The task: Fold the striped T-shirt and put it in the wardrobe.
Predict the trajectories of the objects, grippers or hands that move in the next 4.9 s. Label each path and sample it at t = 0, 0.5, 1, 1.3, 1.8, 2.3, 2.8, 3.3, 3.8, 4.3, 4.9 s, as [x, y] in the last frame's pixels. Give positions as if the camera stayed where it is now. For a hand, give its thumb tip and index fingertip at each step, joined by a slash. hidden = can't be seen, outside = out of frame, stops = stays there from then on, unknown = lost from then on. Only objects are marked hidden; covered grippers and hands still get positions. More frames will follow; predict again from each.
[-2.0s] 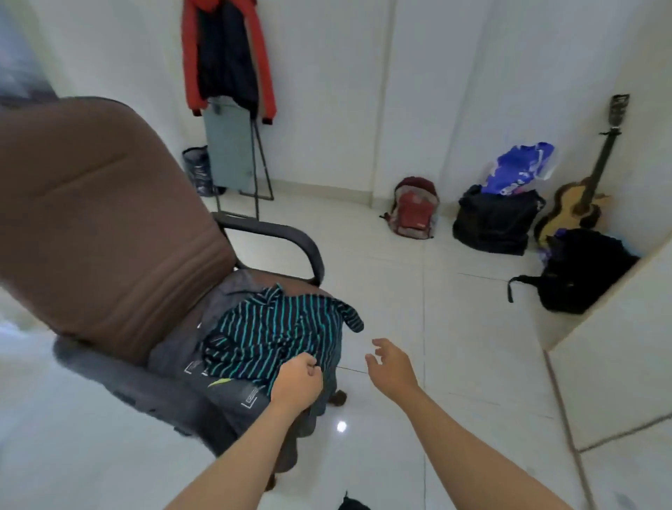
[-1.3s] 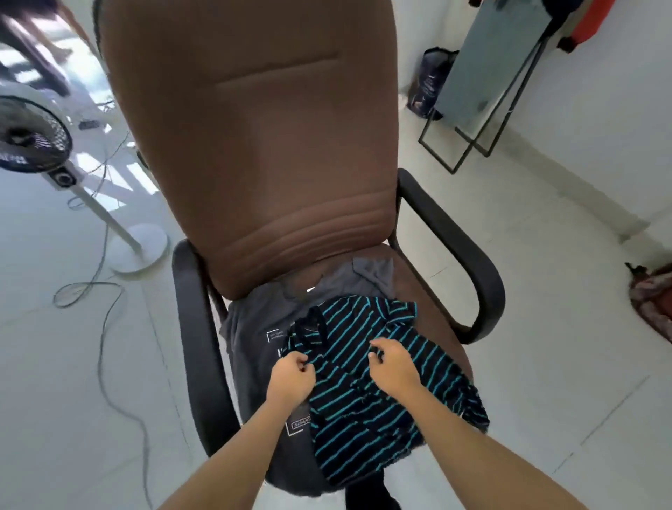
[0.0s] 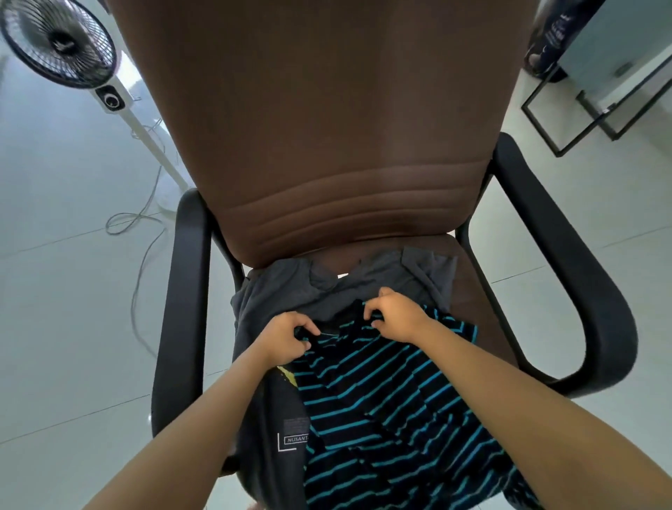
black and teal striped T-shirt: [391, 415] outside outside hidden hidden hidden hidden hidden hidden hidden hidden
left hand: [309, 345]/[319, 336] [292, 406]/[303, 399] outside unknown
right hand: [370, 322]/[366, 317] [448, 389]/[444, 380] unknown

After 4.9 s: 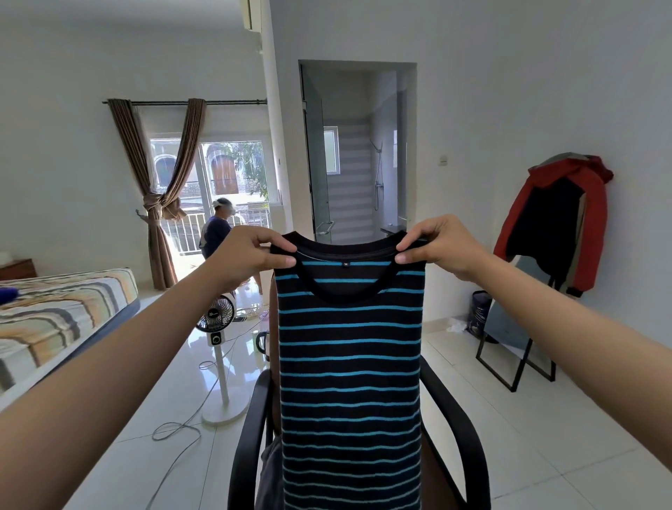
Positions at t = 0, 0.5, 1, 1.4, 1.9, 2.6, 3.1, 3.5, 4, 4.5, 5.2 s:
black and teal striped T-shirt: [351, 387] [355, 392] [365, 391] [355, 398] [352, 400] [357, 398] [345, 345] [343, 316] [365, 398] outside outside
left hand: [290, 265]/[295, 251] [294, 267]/[298, 254] [295, 268]/[300, 256] [296, 269]/[301, 258] [287, 271]/[292, 259] [302, 300]/[310, 290] [313, 282]/[313, 277] [314, 281]/[312, 274] [330, 374]/[324, 361] outside [333, 473]/[335, 457]
right hand: [396, 261]/[399, 249] [402, 272]/[414, 254] [407, 266]/[411, 253] [407, 276]/[415, 261] [403, 270]/[412, 252] [386, 288]/[389, 275] [365, 273]/[367, 266] [365, 271]/[370, 261] [393, 360]/[402, 344] outside [384, 466]/[385, 456]

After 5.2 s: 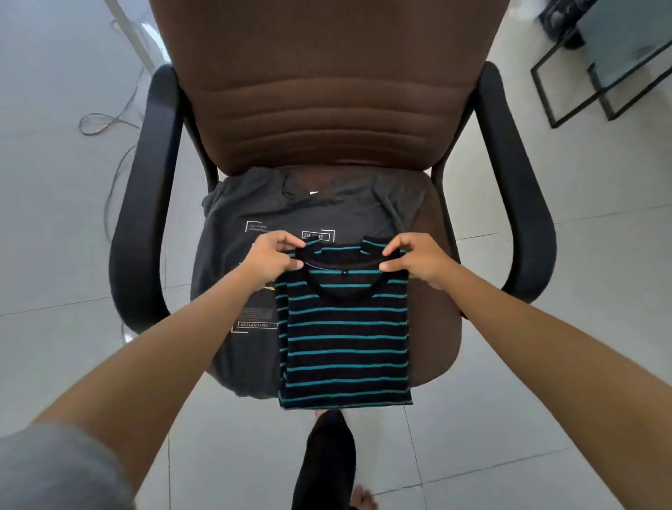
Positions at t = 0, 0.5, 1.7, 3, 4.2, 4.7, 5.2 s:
left hand: [299, 268]/[304, 250] [301, 259]/[295, 244] [293, 256]/[294, 250] [304, 287]/[300, 273] [302, 283]/[303, 264] [276, 308]/[276, 279] unknown
right hand: [379, 269]/[385, 257] [369, 254]/[373, 243] [387, 253]/[386, 247] [371, 283]/[378, 255] [362, 288]/[361, 259] [365, 299]/[360, 252] outside

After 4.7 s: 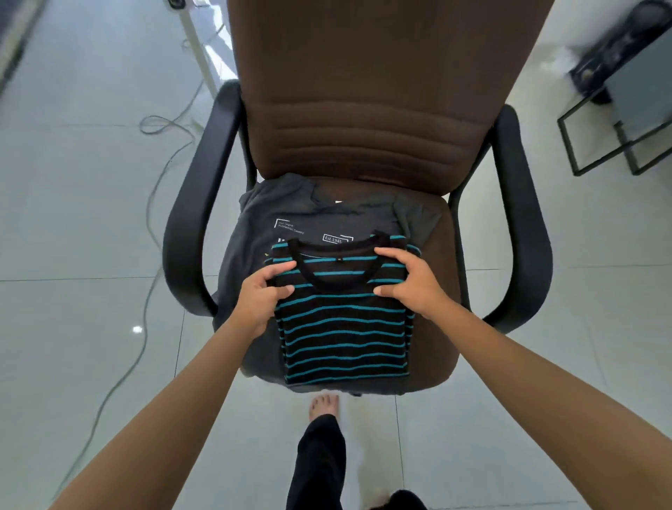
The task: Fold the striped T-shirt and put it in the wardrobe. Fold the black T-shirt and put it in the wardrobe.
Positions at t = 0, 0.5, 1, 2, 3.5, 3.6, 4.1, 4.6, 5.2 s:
black and teal striped T-shirt: [344, 313] outside hidden hidden hidden hidden hidden hidden hidden
left hand: [293, 291]/[297, 265] outside unknown
right hand: [372, 293]/[373, 252] outside/[124, 448] unknown

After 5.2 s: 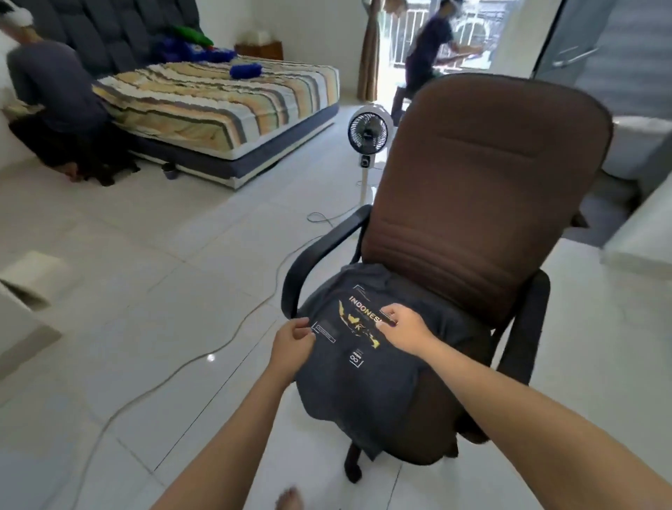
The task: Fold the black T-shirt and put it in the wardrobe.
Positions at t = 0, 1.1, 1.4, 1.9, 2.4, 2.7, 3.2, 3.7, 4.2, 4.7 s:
black Indonesia print T-shirt: [362, 342] [362, 342] [362, 342] [358, 339] [363, 315] [337, 327] [296, 348] [234, 349] [194, 352] [174, 340]
left hand: [312, 335]/[309, 321] [378, 277]/[384, 275] [376, 276]/[384, 279] [379, 278]/[380, 277] [374, 253]/[380, 250] [349, 230]/[358, 228] [320, 191]/[325, 185] [283, 166]/[300, 165] [256, 148]/[256, 154] [245, 145]/[242, 139]
right hand: [377, 324]/[381, 317] [425, 299]/[430, 297] [418, 300]/[422, 300] [418, 308]/[421, 303] [426, 292]/[429, 285] [426, 284]/[429, 277] [425, 268]/[431, 259] [418, 235]/[406, 221] [387, 223]/[379, 215] [373, 222]/[381, 211]

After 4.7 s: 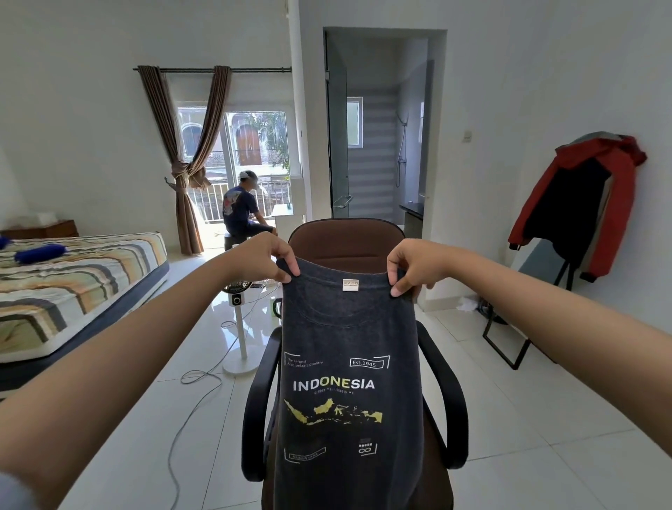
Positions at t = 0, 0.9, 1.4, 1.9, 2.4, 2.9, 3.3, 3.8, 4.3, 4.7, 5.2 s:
black Indonesia print T-shirt: [341, 410] [341, 395] [355, 385] [356, 373] [353, 365] [369, 369] [372, 360] [356, 354] [348, 342] [370, 296] [371, 278]
left hand: [288, 281]/[296, 276] [289, 270]/[297, 266] [292, 268]/[299, 266] [298, 264]/[303, 259] [293, 250]/[290, 240] [316, 254]/[307, 242] [312, 241]/[304, 229] [308, 237]/[293, 223] [314, 246]/[300, 233] [327, 236]/[326, 225] [332, 248]/[334, 242]
right hand: [393, 292]/[394, 285] [388, 285]/[394, 279] [394, 276]/[399, 265] [394, 269]/[405, 258] [390, 244]/[400, 231] [407, 250]/[419, 237] [411, 239]/[425, 224] [408, 232]/[419, 213] [406, 245]/[407, 232] [401, 233]/[403, 221] [399, 244]/[401, 234]

